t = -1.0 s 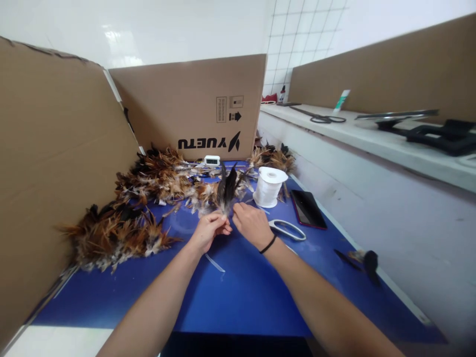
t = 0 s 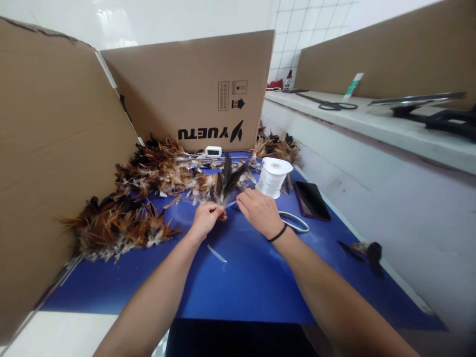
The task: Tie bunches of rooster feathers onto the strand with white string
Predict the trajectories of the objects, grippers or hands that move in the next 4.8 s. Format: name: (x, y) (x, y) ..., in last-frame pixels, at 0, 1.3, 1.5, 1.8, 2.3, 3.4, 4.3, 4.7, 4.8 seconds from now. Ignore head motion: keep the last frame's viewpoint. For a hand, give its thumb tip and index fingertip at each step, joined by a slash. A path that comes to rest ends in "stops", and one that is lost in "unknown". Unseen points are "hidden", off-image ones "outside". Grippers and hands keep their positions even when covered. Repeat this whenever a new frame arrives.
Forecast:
bunch of dark rooster feathers: (226, 183) (208, 173) (215, 179) (225, 191) (222, 170) (227, 175) stops
white string: (231, 204) (214, 191) (214, 197) (210, 191) (217, 194) (214, 201) (213, 199) (218, 202) (219, 201)
left hand: (227, 207)/(226, 215) (204, 199)/(207, 207) (208, 203)/(210, 211) (212, 208)/(214, 216) (206, 200)/(207, 211) (209, 201)/(210, 210) (213, 203)/(214, 207) (218, 204)/(219, 209) (216, 203)/(218, 208)
right hand: (239, 200)/(241, 203) (224, 183)/(225, 186) (220, 191)/(220, 193) (209, 183)/(209, 182) (228, 193)/(223, 195) (219, 202)/(214, 206) (216, 198)/(218, 206) (220, 198)/(222, 204) (220, 198)/(224, 205)

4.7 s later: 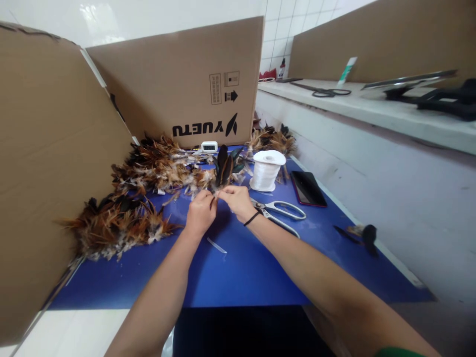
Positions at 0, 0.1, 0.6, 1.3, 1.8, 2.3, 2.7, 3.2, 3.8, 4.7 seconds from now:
bunch of dark rooster feathers: (223, 170) (223, 169) (222, 174) (224, 176) (225, 175) (218, 177) (219, 183) (219, 189) (214, 190) (213, 189)
white string: (216, 195) (217, 194) (217, 197) (216, 196) (222, 200) (222, 200) (222, 201) (226, 202) (226, 202) (221, 206)
left hand: (215, 198)/(217, 203) (213, 197)/(216, 202) (212, 198)/(214, 199) (212, 195)/(214, 197) (219, 198)/(221, 200) (220, 198)/(221, 200) (221, 198)/(221, 202) (224, 203)/(216, 201) (225, 206)/(224, 207) (221, 201)/(219, 203)
right hand: (217, 191)/(220, 198) (217, 192)/(221, 198) (218, 194)/(225, 198) (214, 197)/(220, 203) (220, 201)/(225, 202) (219, 202)/(226, 202) (224, 203)/(224, 204) (232, 199)/(229, 202) (230, 199)/(227, 201) (227, 208)/(225, 205)

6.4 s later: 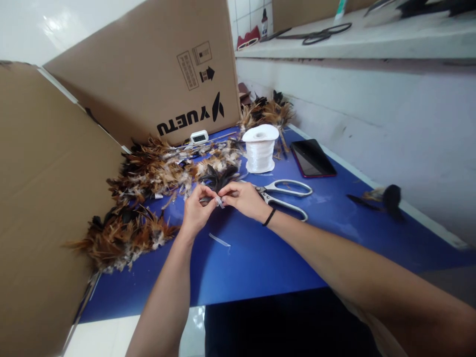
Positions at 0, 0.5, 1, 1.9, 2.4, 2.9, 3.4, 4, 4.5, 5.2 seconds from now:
bunch of dark rooster feathers: (219, 179) (237, 179) (239, 178) (238, 176) (238, 177) (238, 175) stops

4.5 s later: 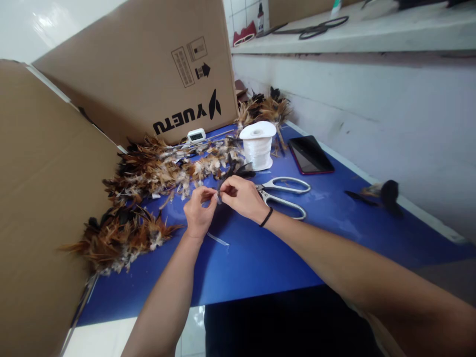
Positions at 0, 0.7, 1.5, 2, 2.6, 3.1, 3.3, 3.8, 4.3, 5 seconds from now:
bunch of dark rooster feathers: (233, 173) (232, 171) (228, 171) (225, 170) (230, 176) (231, 176) (229, 173) (211, 170) (174, 173) (166, 194)
left hand: (216, 196)/(210, 190) (216, 197)/(210, 190) (216, 196)/(209, 190) (212, 192)/(200, 190) (207, 191)/(194, 190) (209, 193)/(198, 190) (211, 194)/(208, 189) (216, 195)/(217, 198) (201, 189)/(196, 190) (200, 189)/(199, 186)
right hand: (223, 194)/(222, 195) (224, 193)/(222, 194) (222, 194)/(222, 195) (221, 193)/(223, 196) (225, 194)/(225, 197) (225, 195)/(225, 197) (224, 193)/(224, 194) (223, 192)/(222, 194) (267, 198)/(264, 200) (287, 210)/(281, 197)

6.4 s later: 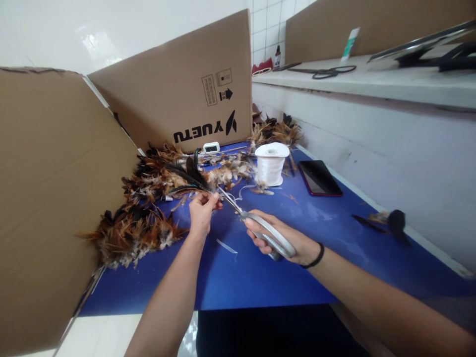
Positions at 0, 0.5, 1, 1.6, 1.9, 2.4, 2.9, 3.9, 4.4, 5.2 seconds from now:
bunch of dark rooster feathers: (195, 179) (202, 179) (199, 181) (202, 178) (203, 178) (204, 178) (202, 175) (141, 224) (154, 221) (162, 216)
white-handled scissors: (247, 217) (248, 217) (250, 215) (251, 216) (250, 215) (249, 216) (266, 217) (278, 230) stops
left hand: (219, 194)/(214, 199) (223, 195)/(218, 200) (223, 195)/(217, 200) (225, 197)/(220, 200) (226, 197)/(221, 200) (227, 198)/(223, 201) (217, 195)/(214, 199) (151, 256)/(147, 253) (155, 247)/(147, 244) (224, 329)/(218, 312)
right hand: (243, 223)/(251, 224) (243, 221)/(250, 225) (249, 218)/(250, 225) (249, 217)/(252, 224) (246, 216)/(250, 222) (246, 217)/(251, 224) (264, 232)/(267, 221) (293, 245)/(288, 227) (299, 250)/(294, 232) (337, 352)/(322, 341)

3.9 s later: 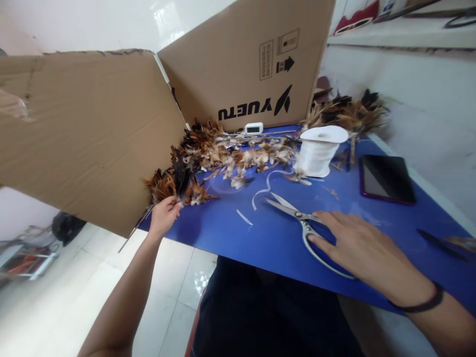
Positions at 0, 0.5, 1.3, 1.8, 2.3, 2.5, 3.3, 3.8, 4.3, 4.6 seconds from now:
bunch of dark rooster feathers: (181, 179) (190, 182) (196, 179) stops
left hand: (184, 204)/(182, 202) (188, 200)/(182, 196) (228, 278)/(226, 266) (221, 266)/(221, 267) (217, 304)/(215, 308) (216, 309)/(214, 314) (229, 314)/(231, 312) (240, 306)/(252, 309) (249, 209)/(256, 194) (266, 185)/(268, 169)
right hand: (313, 232)/(315, 215) (318, 236)/(320, 221) (327, 332)/(315, 318) (322, 311)/(325, 315) (322, 352)/outside outside (315, 349)/(314, 347) (285, 311)/(278, 317) (297, 228)/(288, 220) (298, 226)/(289, 222)

